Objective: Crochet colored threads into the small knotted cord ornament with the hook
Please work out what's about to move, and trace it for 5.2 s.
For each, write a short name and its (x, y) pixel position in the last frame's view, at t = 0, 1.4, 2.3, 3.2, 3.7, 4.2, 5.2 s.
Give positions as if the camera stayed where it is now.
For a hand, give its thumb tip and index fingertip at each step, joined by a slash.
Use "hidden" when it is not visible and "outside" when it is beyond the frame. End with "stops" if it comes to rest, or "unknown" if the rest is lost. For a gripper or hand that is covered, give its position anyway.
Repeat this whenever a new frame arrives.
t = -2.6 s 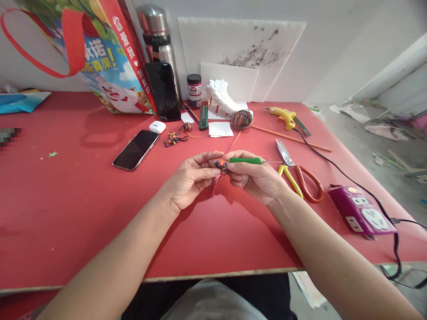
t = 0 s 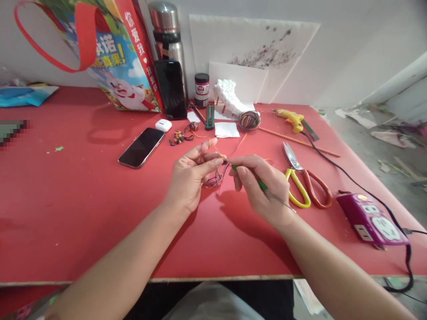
green-handled crochet hook: (252, 178) (247, 180) (264, 178) (275, 177) (266, 169) (262, 172) (247, 180)
left hand: (231, 159)/(218, 143) (238, 162)/(223, 143) (228, 159)/(221, 139) (225, 166)/(227, 152) (233, 164)/(228, 149) (230, 158)/(221, 144) (231, 159)/(221, 145)
right hand: (238, 170)/(226, 166) (233, 173)/(227, 163) (246, 169)/(237, 166) (255, 165)/(245, 170) (255, 156)/(244, 162) (251, 158)/(241, 163) (234, 173)/(227, 164)

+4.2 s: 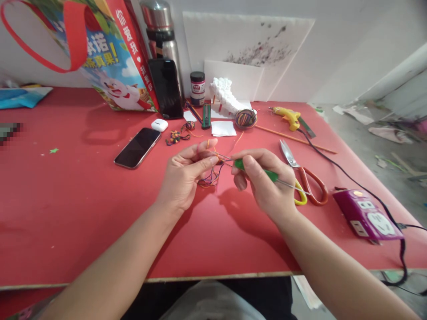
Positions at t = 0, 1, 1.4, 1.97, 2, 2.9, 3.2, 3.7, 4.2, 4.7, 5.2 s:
green-handled crochet hook: (256, 171) (241, 179) (246, 181) (255, 177) (256, 177) (257, 172) (255, 173) (244, 182) (240, 183) (246, 181) (250, 180)
left hand: (224, 157)/(215, 143) (225, 158)/(215, 144) (217, 157)/(212, 141) (211, 158)/(210, 146) (211, 158)/(210, 147) (222, 157)/(212, 149) (222, 156)/(211, 141) (228, 159)/(217, 143) (228, 160)/(217, 144) (220, 156)/(213, 140) (212, 158)/(211, 143)
right hand: (245, 157)/(235, 162) (229, 173)/(221, 163) (231, 175)/(223, 165) (239, 170)/(229, 168) (240, 169)/(230, 168) (246, 160)/(236, 163) (242, 161)/(233, 163) (230, 176)/(223, 165) (226, 178)/(217, 165) (232, 174)/(223, 165) (235, 172)/(225, 170)

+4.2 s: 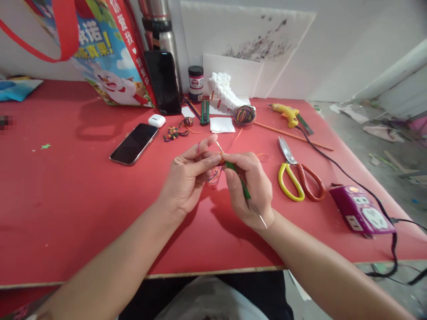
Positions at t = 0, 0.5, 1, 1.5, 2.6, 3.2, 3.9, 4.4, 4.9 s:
green-handled crochet hook: (240, 179) (246, 177) (251, 176) (257, 169) (243, 175) (245, 176) (252, 175) stops
small multicolored knotted cord ornament with loose threads: (218, 168) (211, 165) (208, 165) (213, 166) (220, 167) (216, 167) (209, 165) stops
left hand: (228, 156)/(217, 139) (219, 151)/(212, 135) (212, 154)/(211, 138) (220, 156)/(214, 140) (231, 157)/(219, 143) (224, 153)/(215, 139) (212, 151)/(209, 139) stops
right hand: (226, 174)/(217, 160) (232, 170)/(223, 161) (235, 167)/(225, 166) (244, 157)/(233, 159) (232, 162)/(224, 159) (233, 170)/(222, 159) (239, 164)/(228, 164) (240, 162)/(229, 166) (238, 162)/(229, 168)

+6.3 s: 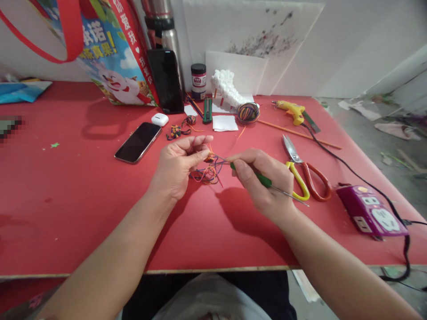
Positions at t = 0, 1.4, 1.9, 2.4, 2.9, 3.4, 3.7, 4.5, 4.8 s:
green-handled crochet hook: (252, 174) (250, 175) (253, 176) (259, 166) (259, 166) (242, 170) (241, 176) (244, 178) (247, 178)
small multicolored knotted cord ornament with loose threads: (209, 164) (211, 164) (209, 163) (215, 167) (215, 166) (218, 168) (216, 168) (213, 166) (212, 167)
left hand: (215, 151)/(212, 138) (220, 150)/(213, 134) (215, 151)/(209, 134) (226, 155)/(218, 133) (226, 152)/(217, 133) (233, 156)/(220, 131) (235, 154)/(218, 134) (227, 153)/(216, 128) (221, 151)/(214, 129)
right hand: (235, 163)/(228, 170) (237, 164)/(226, 166) (237, 164)/(227, 169) (247, 151)/(237, 156) (246, 151)/(237, 156) (231, 158)/(225, 158) (228, 168)/(221, 159) (229, 171)/(218, 161) (232, 169)/(222, 165)

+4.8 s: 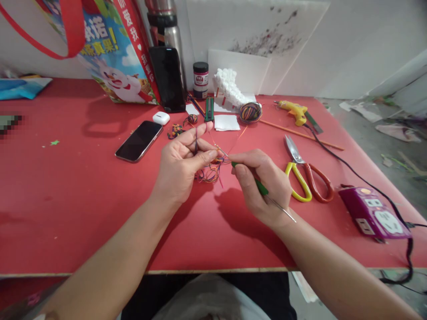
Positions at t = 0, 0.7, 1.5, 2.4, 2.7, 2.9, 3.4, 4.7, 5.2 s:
green-handled crochet hook: (251, 179) (254, 177) (260, 169) (244, 176) (242, 177) (241, 176) (244, 177) (255, 170) (256, 168)
left hand: (225, 150)/(217, 128) (217, 152)/(214, 130) (224, 149)/(219, 131) (232, 153)/(223, 133) (229, 154)/(220, 130) (235, 154)/(222, 133) (225, 152)/(216, 131) (223, 151)/(214, 130) (222, 148)/(215, 130)
right hand: (235, 169)/(225, 165) (239, 167)/(226, 167) (248, 154)/(237, 157) (229, 166)/(223, 156) (229, 168)/(221, 159) (231, 164)/(223, 157) (230, 170)/(221, 161) (243, 158)/(231, 158) (246, 154)/(234, 157)

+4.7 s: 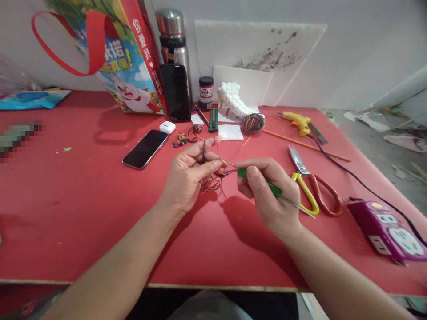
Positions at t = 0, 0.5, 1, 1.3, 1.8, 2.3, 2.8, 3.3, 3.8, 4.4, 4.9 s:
green-handled crochet hook: (260, 181) (261, 179) (247, 184) (248, 187) (247, 187) (252, 189) (260, 185) (263, 177) (263, 177) (248, 186) (251, 189)
left hand: (228, 161)/(220, 140) (227, 158)/(220, 141) (236, 161)/(225, 143) (232, 161)/(223, 142) (236, 162)/(226, 144) (224, 159)/(219, 144) (219, 160)/(215, 146) (229, 160)/(224, 143) (228, 157)/(221, 139) (241, 160)/(228, 141) (225, 161)/(219, 140)
right hand: (248, 169)/(236, 168) (251, 165)/(238, 167) (235, 174)/(228, 166) (234, 177)/(227, 167) (233, 179)/(226, 168) (239, 180)/(229, 173) (246, 174)/(234, 173) (253, 161)/(240, 167) (254, 162)/(242, 167) (236, 176)/(230, 166) (239, 180)/(230, 170)

